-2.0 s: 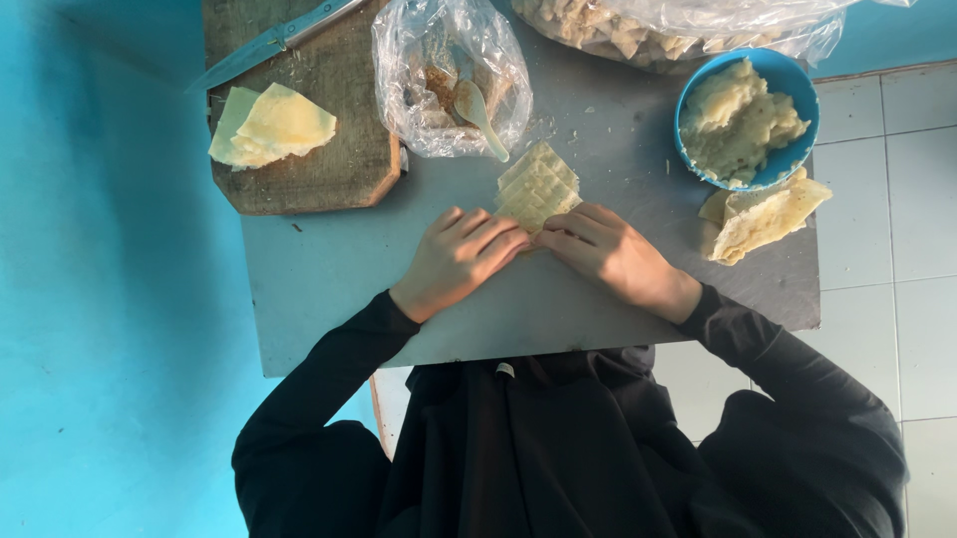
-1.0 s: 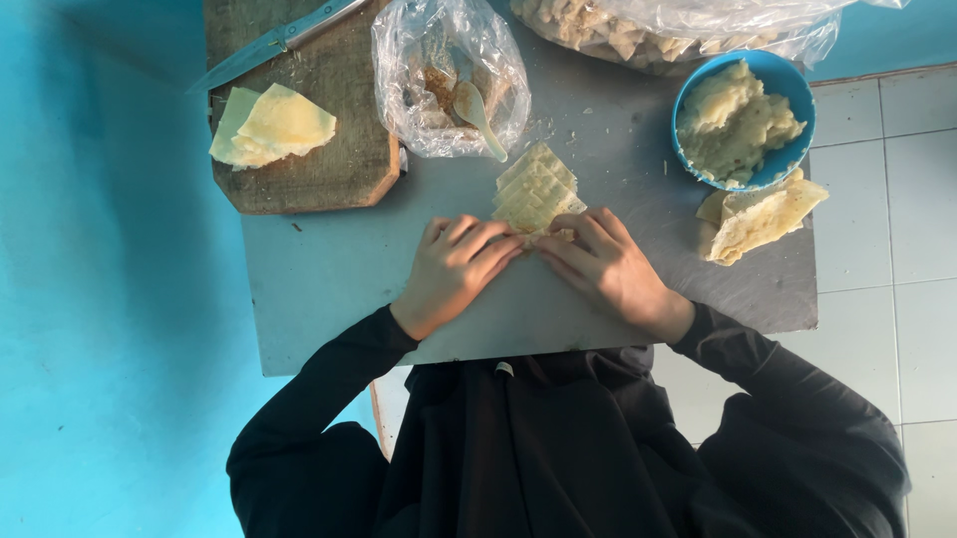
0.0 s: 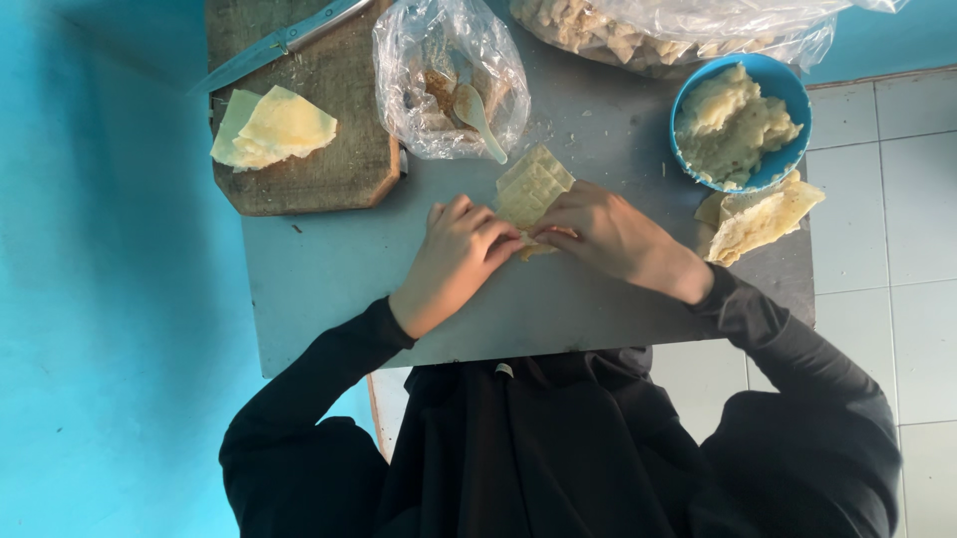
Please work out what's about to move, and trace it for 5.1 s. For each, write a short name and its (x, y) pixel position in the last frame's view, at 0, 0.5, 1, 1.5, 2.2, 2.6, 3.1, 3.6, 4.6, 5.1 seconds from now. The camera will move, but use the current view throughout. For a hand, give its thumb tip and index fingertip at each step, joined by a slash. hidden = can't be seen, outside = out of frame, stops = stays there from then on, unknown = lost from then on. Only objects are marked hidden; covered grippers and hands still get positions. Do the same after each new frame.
thin yellow pastry wrapper: (531, 227) (531, 228) (531, 229) (534, 226) (532, 223) (530, 222) (532, 217) (533, 212) (530, 190) (600, 218)
left hand: (518, 248)/(511, 238) (518, 239)/(504, 233) (517, 248)/(509, 234) (520, 236)/(510, 233) (509, 252)/(521, 224) (520, 241)/(520, 225) (523, 238)/(524, 218) (523, 231)/(522, 213) (516, 248)/(516, 204) (518, 256)/(517, 230)
right hand: (545, 242)/(540, 231) (542, 236)/(549, 224) (551, 248)/(550, 231) (548, 232)/(563, 226) (544, 241)/(536, 223) (544, 239)/(540, 221) (544, 232)/(541, 214) (552, 232)/(538, 210) (550, 211)/(545, 186) (594, 228)/(596, 211)

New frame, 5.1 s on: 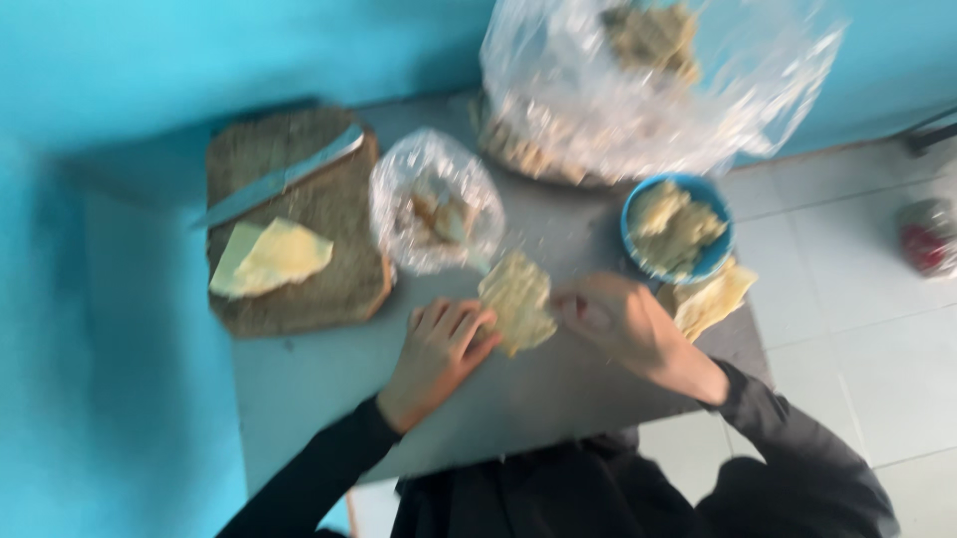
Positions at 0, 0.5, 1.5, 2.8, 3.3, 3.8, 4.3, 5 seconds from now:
thin yellow pastry wrapper: (565, 303) (716, 112) hidden hidden hidden hidden hidden hidden
small pale plastic spoon: (462, 232) (462, 232) (455, 222) (506, 182) (487, 198) (468, 198) (490, 202) (533, 302)
left hand: (493, 343)/(490, 319) (477, 350)/(485, 333) (486, 331)/(504, 320) (496, 322)/(506, 312) (493, 322)/(506, 312) (480, 319)/(498, 309) (475, 324)/(491, 313) (489, 319)/(483, 310)
right hand: (561, 313)/(560, 297) (737, 107)/(733, 86) (485, 263)/(467, 230) (534, 160)/(519, 157) (507, 177)/(494, 174) (495, 179)/(480, 173) (533, 180)/(519, 179) (578, 303)/(563, 289)

